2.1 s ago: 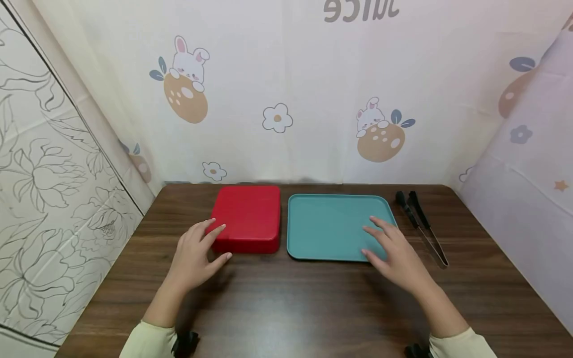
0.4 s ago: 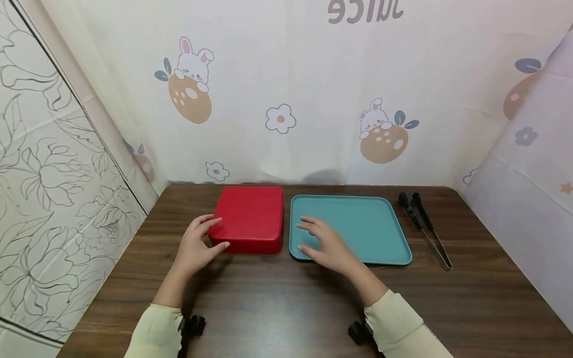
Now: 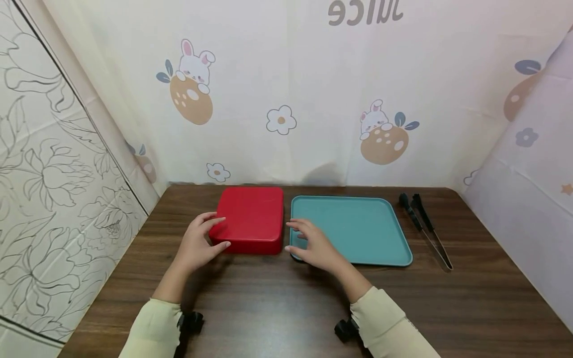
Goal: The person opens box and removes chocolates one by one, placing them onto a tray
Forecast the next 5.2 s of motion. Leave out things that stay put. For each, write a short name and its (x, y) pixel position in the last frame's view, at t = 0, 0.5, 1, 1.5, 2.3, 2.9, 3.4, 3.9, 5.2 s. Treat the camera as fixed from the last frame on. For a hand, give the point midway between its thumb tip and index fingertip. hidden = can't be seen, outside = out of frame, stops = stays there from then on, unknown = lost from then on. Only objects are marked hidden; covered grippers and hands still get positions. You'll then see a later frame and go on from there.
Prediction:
left hand: (234, 232) (238, 234) (241, 237) (248, 237) (247, 233) (248, 239) (246, 233) (243, 228) (230, 223)
right hand: (295, 237) (286, 235) (285, 231) (285, 230) (285, 230) (285, 231) (286, 231) (287, 231) (278, 207)

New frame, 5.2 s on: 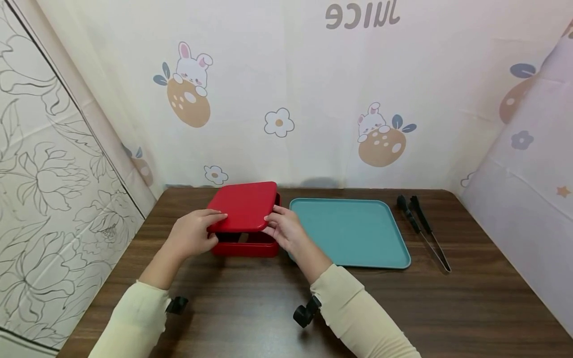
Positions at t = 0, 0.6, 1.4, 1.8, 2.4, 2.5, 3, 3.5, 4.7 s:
red box lid: (241, 207) (238, 203) (236, 205) (236, 208) (232, 209) (230, 210) (215, 214) (205, 215) (172, 221)
left hand: (227, 226) (206, 220) (203, 220) (202, 222) (197, 224) (196, 226) (183, 235) (172, 238) (134, 243)
right hand: (276, 209) (278, 207) (281, 212) (286, 212) (303, 220) (307, 220) (339, 224) (370, 226) (439, 243)

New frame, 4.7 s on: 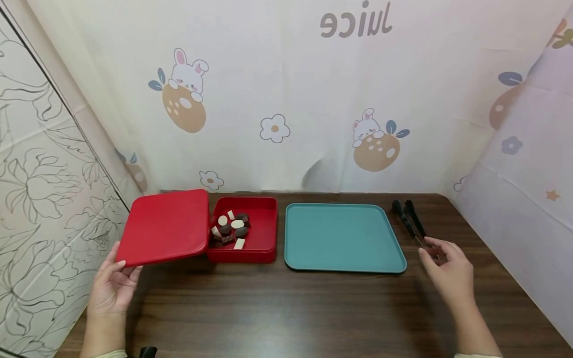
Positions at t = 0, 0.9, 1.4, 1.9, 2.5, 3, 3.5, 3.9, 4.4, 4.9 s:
red box lid: (167, 227) (161, 226) (171, 222) (175, 225) (179, 225) stops
black tongs: (416, 232) (416, 232) (416, 232) (417, 230) (415, 228) (415, 224) (414, 217) (405, 213) (388, 210) (362, 210)
left hand: (127, 250) (127, 248) (138, 242) (143, 240) (152, 244) (152, 246) (160, 243) (177, 244) (195, 243) (209, 240)
right hand: (435, 246) (445, 248) (440, 243) (435, 241) (434, 240) (434, 238) (433, 232) (424, 227) (408, 223) (384, 225)

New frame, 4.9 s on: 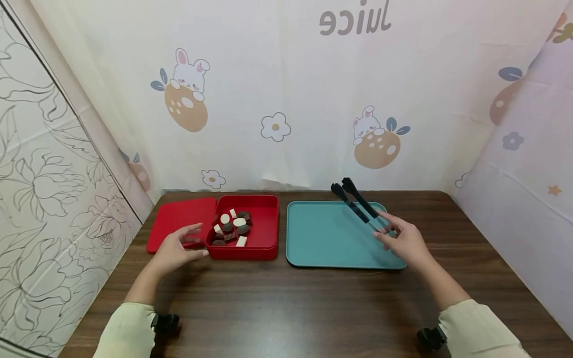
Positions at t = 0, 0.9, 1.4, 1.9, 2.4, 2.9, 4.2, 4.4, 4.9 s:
black tongs: (362, 207) (312, 217) (291, 225) (272, 230) (267, 231) (264, 234) (271, 230) (276, 227) (293, 224)
white rectangular chocolate: (242, 241) (242, 241) (242, 241) (242, 241) (242, 241) (236, 241) (240, 235) (242, 231) (257, 225)
left hand: (211, 238) (224, 234) stops
right hand: (385, 222) (338, 227) (315, 229) (299, 230) (291, 230) (285, 236) (299, 231) (303, 229) (321, 227)

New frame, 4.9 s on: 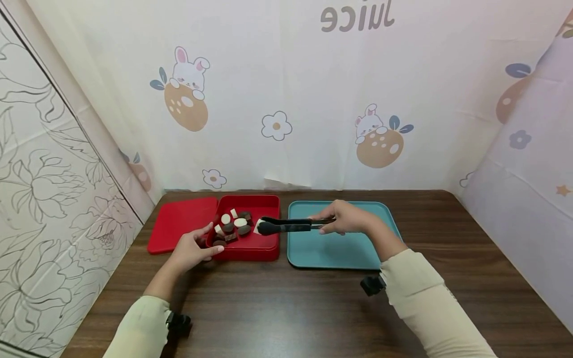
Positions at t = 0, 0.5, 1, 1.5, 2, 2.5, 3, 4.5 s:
black tongs: (294, 225) (317, 210) (330, 212) (328, 214) (326, 212) (326, 210) (324, 207) (280, 220)
white rectangular chocolate: (258, 226) (283, 202) (302, 203) stops
right hand: (322, 227) (344, 216) (355, 218) (351, 218) (348, 218) (348, 215) (349, 214) (307, 222)

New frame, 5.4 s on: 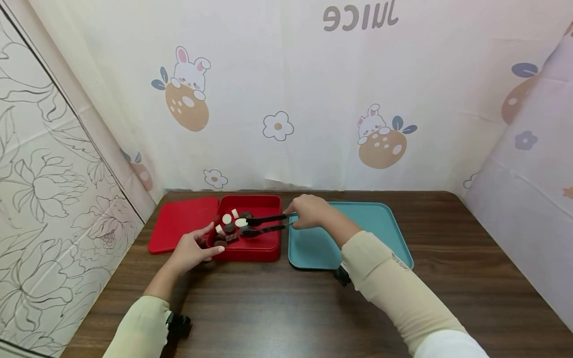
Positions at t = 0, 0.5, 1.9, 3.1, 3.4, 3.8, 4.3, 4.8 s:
black tongs: (269, 224) (267, 225) (269, 224) (304, 224) (314, 223) (325, 227) (330, 233) (330, 231)
dark oval chocolate: (244, 230) (244, 230) (244, 226) (274, 217) (285, 215) (299, 219) (305, 226) (304, 225)
right hand: (297, 221) (291, 225) (297, 225) (330, 229) (341, 232) (355, 235) (359, 241) (359, 240)

